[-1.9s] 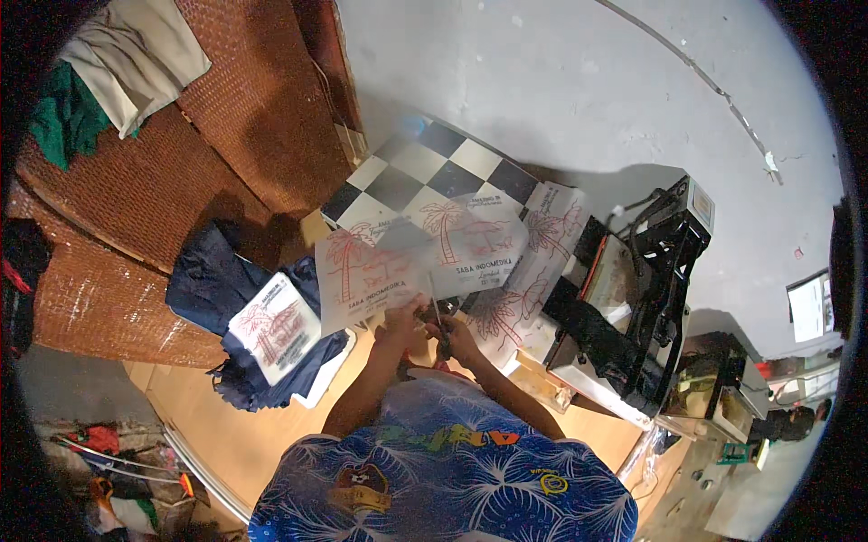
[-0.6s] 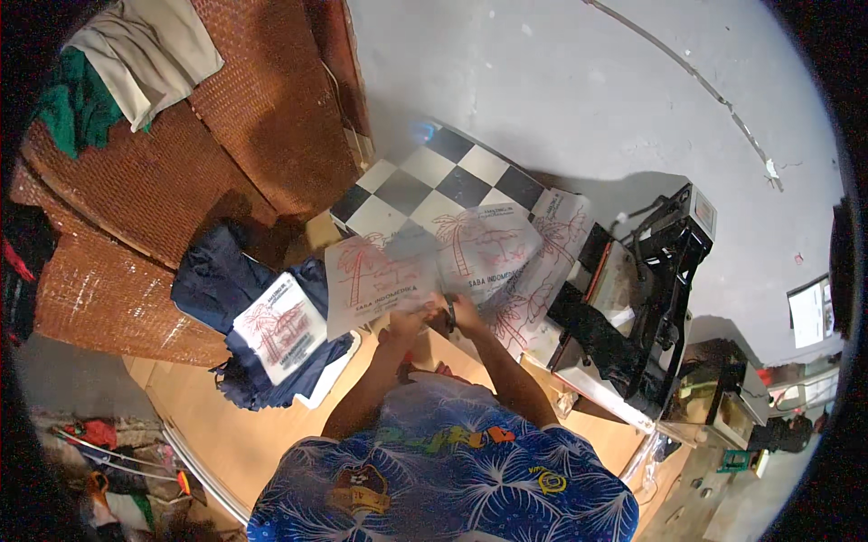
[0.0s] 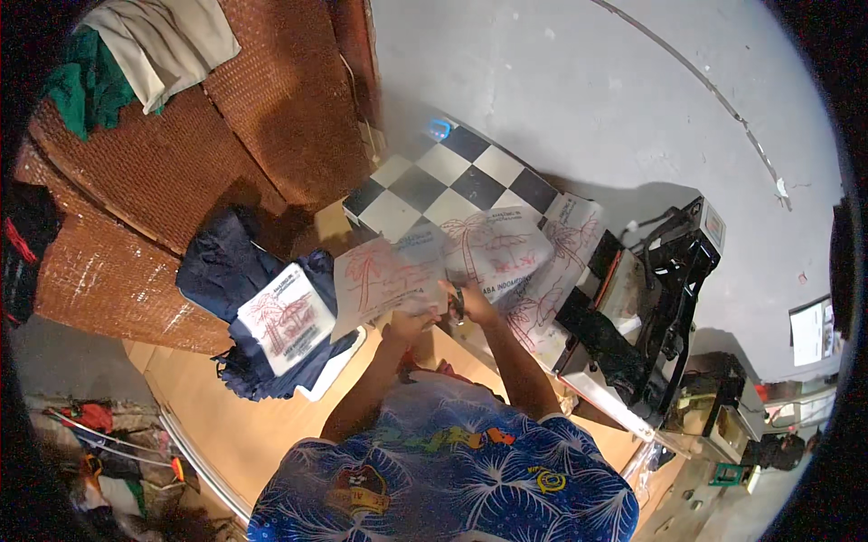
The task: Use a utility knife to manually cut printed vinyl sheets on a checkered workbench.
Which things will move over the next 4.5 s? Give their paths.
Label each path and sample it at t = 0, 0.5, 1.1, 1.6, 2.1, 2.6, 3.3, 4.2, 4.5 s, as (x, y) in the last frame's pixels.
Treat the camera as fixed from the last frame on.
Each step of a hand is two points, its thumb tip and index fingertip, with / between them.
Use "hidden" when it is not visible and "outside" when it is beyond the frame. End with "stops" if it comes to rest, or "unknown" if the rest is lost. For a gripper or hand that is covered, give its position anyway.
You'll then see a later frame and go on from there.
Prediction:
black-handled scissors: (454, 295) (452, 286) (445, 259) (439, 245) (428, 222) (418, 202) (412, 202) (406, 187) (475, 184)
translucent sheet with palm print: (389, 276) (392, 285) (397, 278) (388, 288) (379, 277) (377, 253) (362, 242) (380, 213) (417, 207)
translucent sheet with palm print: (496, 253) (499, 256) (485, 240) (467, 222) (459, 215) (456, 201) (455, 204) (457, 190) (457, 190)
left hand: (434, 311)/(430, 299) (435, 319)/(435, 309) (420, 305)/(418, 295) (416, 309)/(416, 297) (412, 286)/(415, 287) (398, 272)/(395, 262) (400, 274)/(392, 252) (384, 231)/(379, 215) (443, 270)/(444, 265)
right hand: (442, 283)/(448, 295) (438, 267)/(444, 283) (435, 248)/(443, 265) (428, 239)/(430, 253) (415, 216)/(421, 229) (410, 200)/(413, 209) (412, 199)/(412, 209) (396, 192)/(397, 194) (472, 192)/(470, 192)

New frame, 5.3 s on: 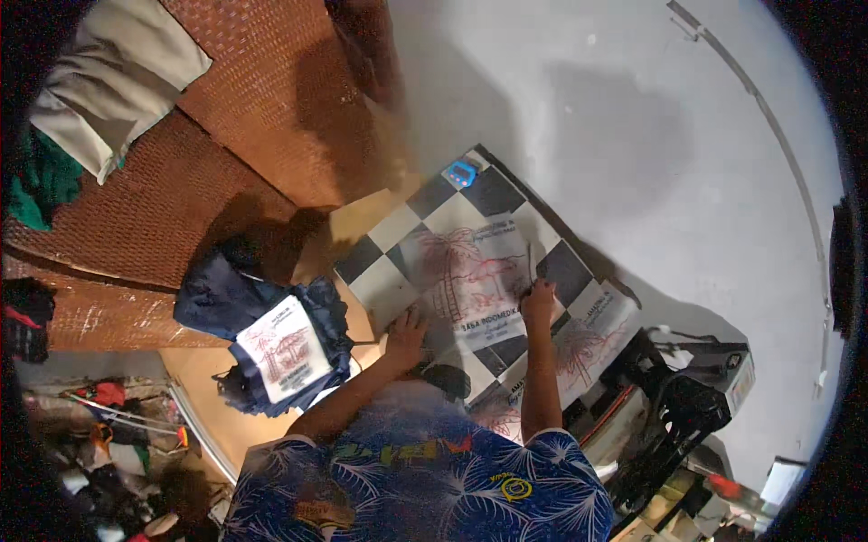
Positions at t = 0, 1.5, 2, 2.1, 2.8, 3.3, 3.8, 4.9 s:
black-handled scissors: (530, 278) (445, 312) (292, 358) (304, 361) (337, 349) hidden hidden (363, 381)
translucent sheet with palm print: (472, 285) (436, 310) (313, 336) (313, 329) (303, 354) (300, 353) (298, 355) (292, 346)
left hand: (426, 348)/(426, 317) (410, 348)/(412, 323) (318, 364)/(323, 347) (300, 360)/(305, 346) (270, 370)/(270, 365) (278, 373)/(272, 369) (268, 365)/(255, 363) (296, 370)/(286, 354)
right hand: (527, 292)/(533, 285) (428, 320)/(430, 316) (280, 367)/(282, 352) (289, 368)/(294, 352) (334, 356)/(340, 353) (327, 342)/(331, 340) (326, 347)/(332, 342) (352, 389)/(360, 385)

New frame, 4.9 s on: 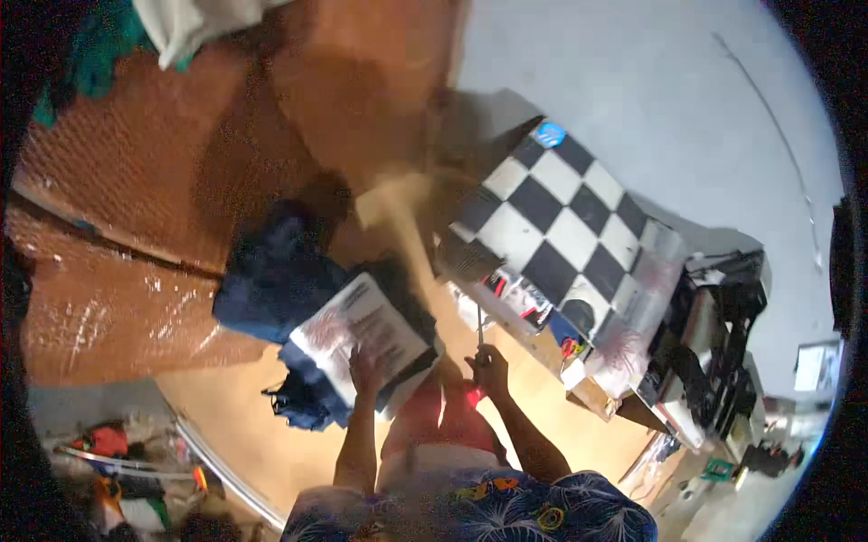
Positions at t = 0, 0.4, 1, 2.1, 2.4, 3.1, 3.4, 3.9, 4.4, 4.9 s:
black-handled scissors: (481, 344) (564, 368) (635, 379) (618, 345) (601, 346) (573, 318) (566, 307) (607, 342) (623, 328) (638, 329)
roll of printed translucent film: (640, 306) (640, 306) (640, 310) (606, 274) (594, 264) (578, 241) (579, 239) (576, 241) (572, 235) (615, 277)
left hand: (384, 358)/(371, 340) (485, 354)/(479, 347) (575, 356)/(590, 344) (532, 283)/(528, 278) (517, 276)/(512, 266) (486, 240)/(484, 230) (496, 234)/(494, 222) (599, 302)/(591, 271) (576, 289)/(573, 282) (598, 321)/(593, 310)
right hand: (470, 357)/(479, 350) (550, 373)/(559, 365) (623, 386)/(635, 376) (604, 360)/(617, 346) (592, 358)/(604, 341) (565, 336)/(577, 319) (559, 327)/(567, 313) (596, 338)/(597, 341) (614, 332)/(615, 329) (630, 333)/(634, 329)

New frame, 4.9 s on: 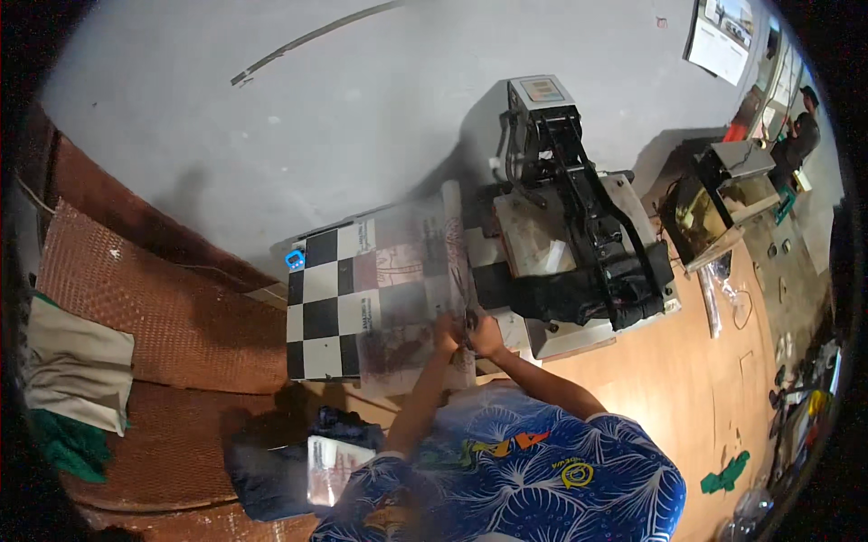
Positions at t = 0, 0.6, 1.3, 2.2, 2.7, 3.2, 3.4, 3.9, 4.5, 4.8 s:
black-handled scissors: (468, 312) (476, 316) (447, 328) (459, 327) (478, 385) (463, 398) (466, 405) (455, 416) (455, 416) (444, 412)
roll of printed translucent film: (423, 290) (423, 292) (405, 295) stops
left hand: (462, 324)/(450, 321) (439, 342)/(423, 323) (406, 355)/(382, 330) (394, 350)/(376, 324) (384, 342)/(375, 330) (433, 400)/(440, 397) (413, 385)/(423, 384) (416, 379)/(424, 381) (411, 375)/(406, 370) (410, 362)/(404, 350)
right hand: (458, 326)/(467, 314) (469, 337)/(476, 315) (459, 347)/(459, 336) (460, 337)/(469, 319) (466, 394)/(471, 392) (452, 405)/(461, 398) (455, 412)/(463, 400) (446, 425)/(450, 419) (446, 423)/(449, 421) (434, 417)/(437, 417)

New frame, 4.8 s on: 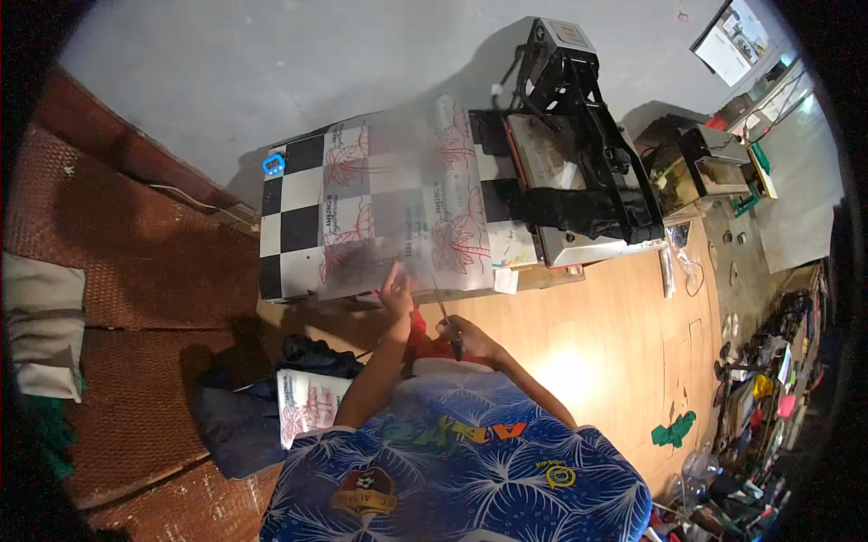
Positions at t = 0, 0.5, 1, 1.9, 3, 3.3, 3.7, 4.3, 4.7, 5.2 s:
black-handled scissors: (449, 325) (439, 311) (434, 312) (433, 313) (435, 310) (433, 310) (434, 310) (429, 307) (431, 302) (432, 299)
left hand: (403, 275)/(397, 262) (404, 277)/(396, 262) (418, 280)/(394, 259) (418, 283)/(393, 261) (423, 285)/(397, 267) (423, 285)/(397, 267) (420, 283)/(393, 266) (420, 285)/(395, 265) (416, 284)/(397, 266) (412, 282)/(395, 265)
right hand: (440, 331)/(439, 333) (431, 310)/(426, 310) (425, 307)/(423, 304) (423, 312)/(422, 311) (424, 309)/(423, 309) (424, 308)/(425, 306) (423, 307)/(425, 309) (419, 306)/(420, 304) (420, 298)/(425, 302) (418, 295)/(425, 300)

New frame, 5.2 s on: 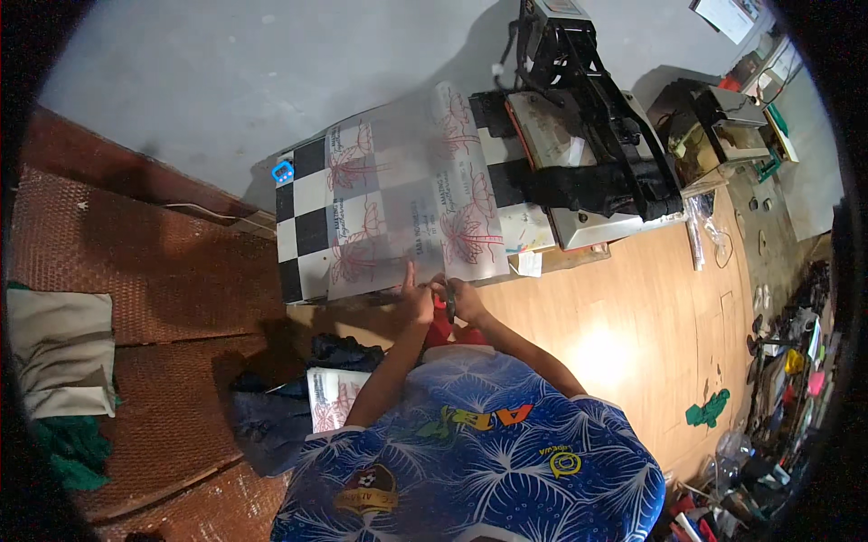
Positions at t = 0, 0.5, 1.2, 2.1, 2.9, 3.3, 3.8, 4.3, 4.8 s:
black-handled scissors: (449, 290) (447, 287) (445, 275) (440, 264) (437, 255) (437, 244) (433, 228) (433, 211) (429, 196)
roll of printed translucent film: (415, 195) (413, 194) (410, 193) (405, 194) (401, 194) (400, 195) (396, 192) stops
right hand: (434, 287)/(443, 291) (433, 285)/(441, 288) (430, 274)/(440, 278) (425, 264)/(433, 262) (422, 251)/(434, 254) (421, 242)/(436, 243) (421, 226)/(431, 224) (420, 210)/(431, 213) (414, 196)/(429, 200)

